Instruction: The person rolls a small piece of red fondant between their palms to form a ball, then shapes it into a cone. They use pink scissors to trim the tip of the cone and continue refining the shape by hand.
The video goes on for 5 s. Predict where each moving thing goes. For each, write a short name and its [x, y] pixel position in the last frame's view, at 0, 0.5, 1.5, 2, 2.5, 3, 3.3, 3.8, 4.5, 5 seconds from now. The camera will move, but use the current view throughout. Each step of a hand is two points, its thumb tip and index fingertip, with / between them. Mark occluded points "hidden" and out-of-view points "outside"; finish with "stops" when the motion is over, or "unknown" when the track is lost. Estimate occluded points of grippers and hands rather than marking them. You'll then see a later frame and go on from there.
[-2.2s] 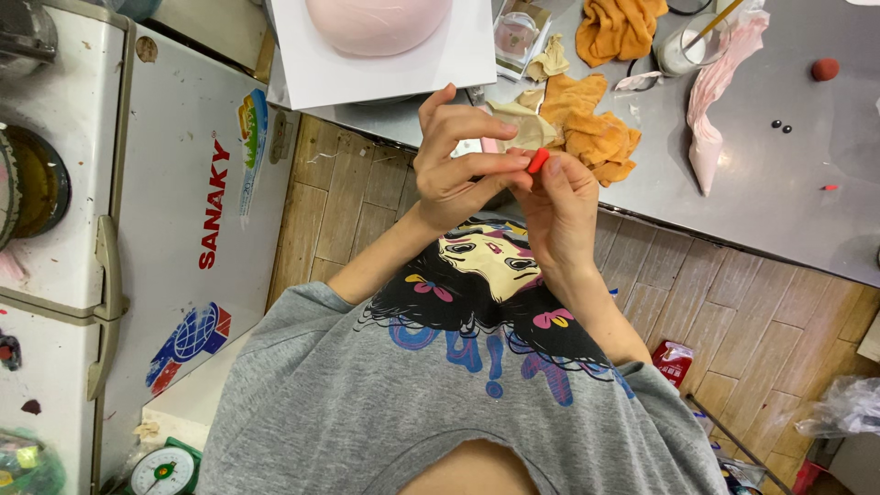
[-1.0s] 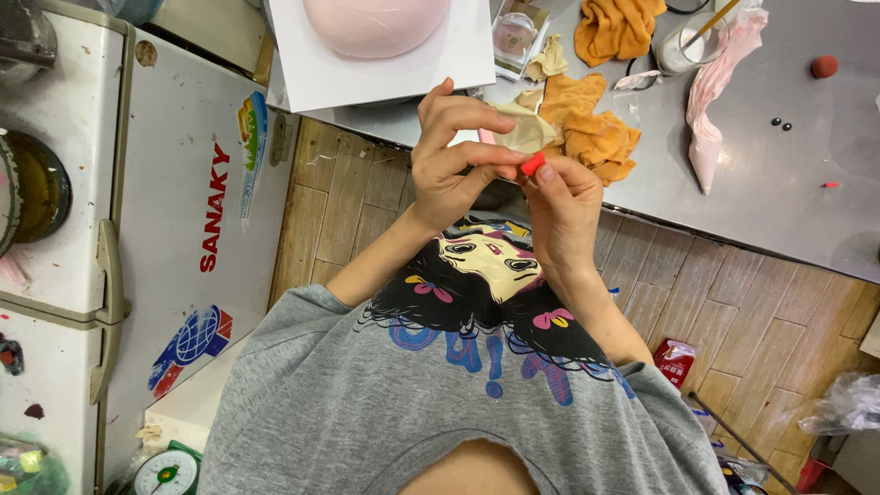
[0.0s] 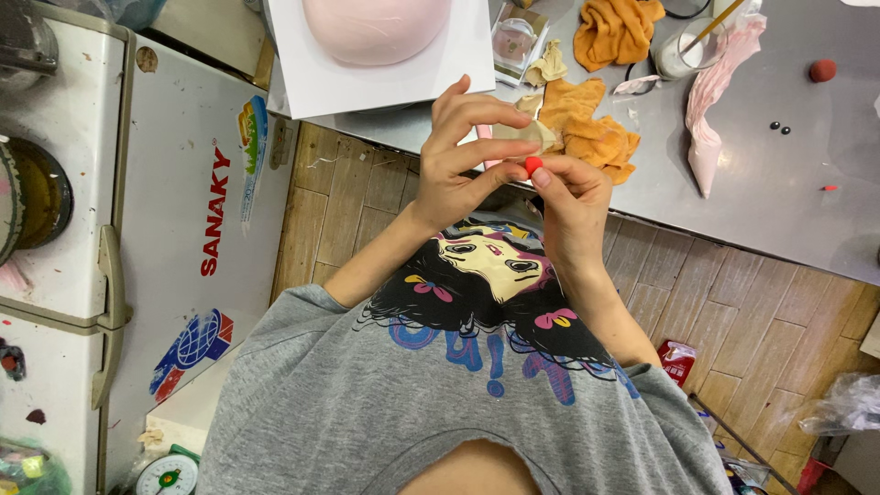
left hand: [527, 176]/[532, 148] [513, 173]/[535, 126] [537, 189]/[545, 156] [540, 198]/[546, 166] [539, 196]/[540, 158] [521, 187]/[544, 158] [533, 183]/[546, 162] [533, 189]/[542, 164] [533, 194]/[534, 165] [536, 175]/[543, 149]
right hand: [541, 174]/[533, 164] [544, 168]/[535, 162] [553, 178]/[547, 166] [545, 186]/[542, 177] [546, 181]/[540, 173] [549, 177]/[546, 174] [551, 176]/[547, 168] [554, 174]/[545, 164] [547, 170]/[555, 137] [544, 172]/[584, 109]

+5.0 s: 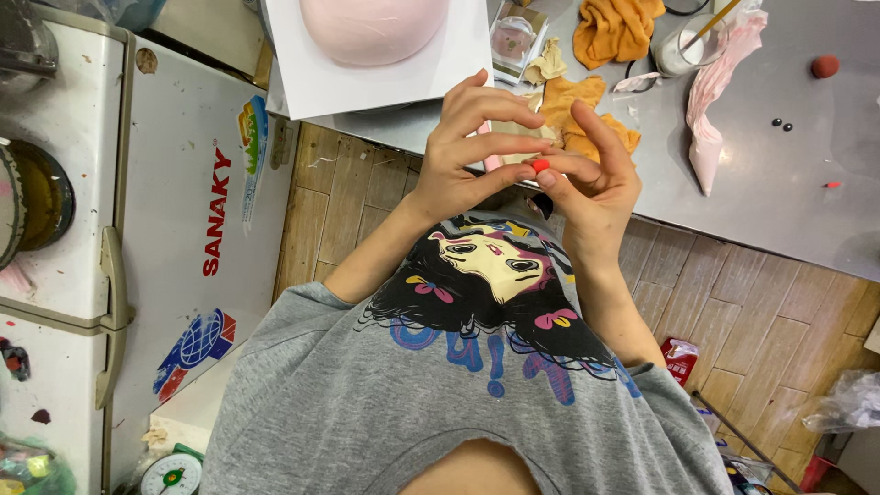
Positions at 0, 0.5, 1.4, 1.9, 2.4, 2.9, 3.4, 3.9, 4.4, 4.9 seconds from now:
left hand: [534, 176]/[541, 149] [532, 168]/[532, 148] [514, 191]/[535, 156] [529, 181]/[544, 149] [527, 199]/[541, 160] [514, 198]/[545, 147] [542, 188]/[557, 149] [539, 183]/[552, 149] [528, 179]/[543, 144] [537, 181]/[552, 145]
right hand: [542, 172]/[583, 109] [536, 174]/[575, 109] [549, 163]/[603, 109] [543, 172]/[596, 111] [552, 170]/[601, 111] [554, 165]/[608, 106] [551, 170]/[598, 104] [546, 168]/[592, 102] [546, 159]/[595, 96] [557, 159]/[592, 99]

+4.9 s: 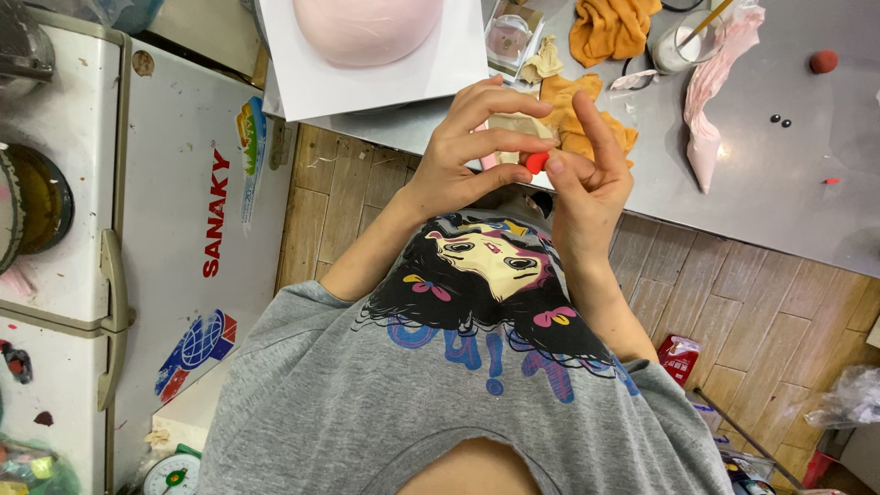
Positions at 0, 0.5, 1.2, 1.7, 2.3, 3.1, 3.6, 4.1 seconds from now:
small bright red fondant piece: [536, 162] [534, 168] [536, 193] [532, 192] [528, 216] [538, 201] [536, 206] [542, 189]
left hand: [531, 182]/[545, 146] [527, 193]/[546, 153] [526, 225]/[550, 184] [527, 228]/[546, 185] [524, 251]/[539, 211] [525, 221]/[544, 191] [523, 227]/[545, 197] [523, 206]/[547, 174]
right hand: [551, 159]/[586, 98] [555, 167]/[584, 103] [546, 204]/[564, 122] [540, 202]/[558, 124] [538, 224]/[542, 107] [542, 215]/[537, 195] [540, 220]/[531, 193] [544, 200]/[540, 187]

